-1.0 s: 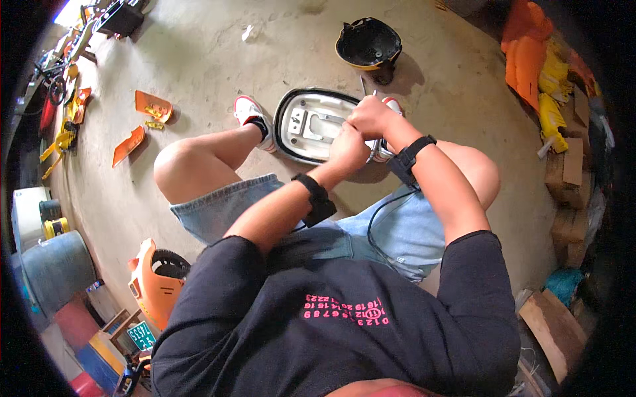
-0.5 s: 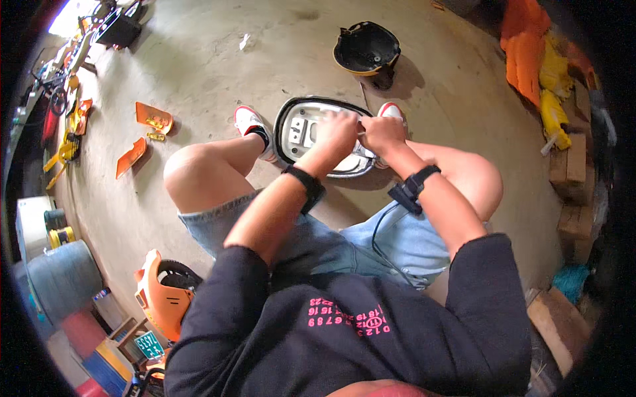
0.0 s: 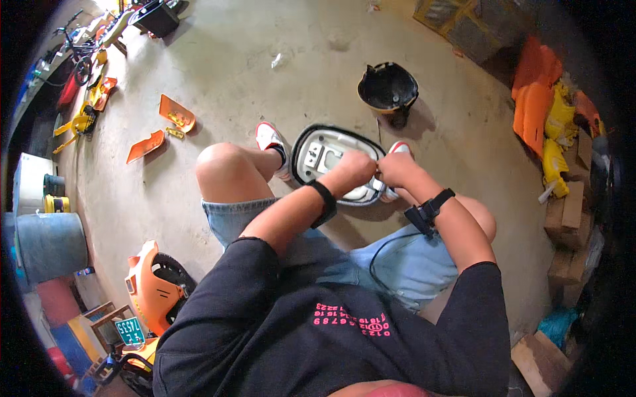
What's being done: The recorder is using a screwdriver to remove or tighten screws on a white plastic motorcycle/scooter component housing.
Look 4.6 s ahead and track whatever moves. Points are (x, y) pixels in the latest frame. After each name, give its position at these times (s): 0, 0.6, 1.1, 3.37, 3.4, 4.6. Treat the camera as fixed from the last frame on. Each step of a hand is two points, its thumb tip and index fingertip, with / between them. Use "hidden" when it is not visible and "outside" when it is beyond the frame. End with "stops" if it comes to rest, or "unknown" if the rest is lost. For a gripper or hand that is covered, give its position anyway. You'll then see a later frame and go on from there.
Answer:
small metal hand tool: (378, 174) (381, 172) (378, 164) (376, 160) (376, 161) (388, 195)
left hand: (367, 171)/(365, 173) (369, 172)/(368, 172) (369, 161)/(364, 162) (372, 152)/(371, 149) (373, 152)/(372, 148) (392, 194)/(395, 184)
right hand: (381, 176)/(388, 174) (379, 176)/(381, 173) (374, 169)/(374, 161) (366, 161)/(368, 173) (368, 160)/(369, 172) (375, 170)/(374, 170)

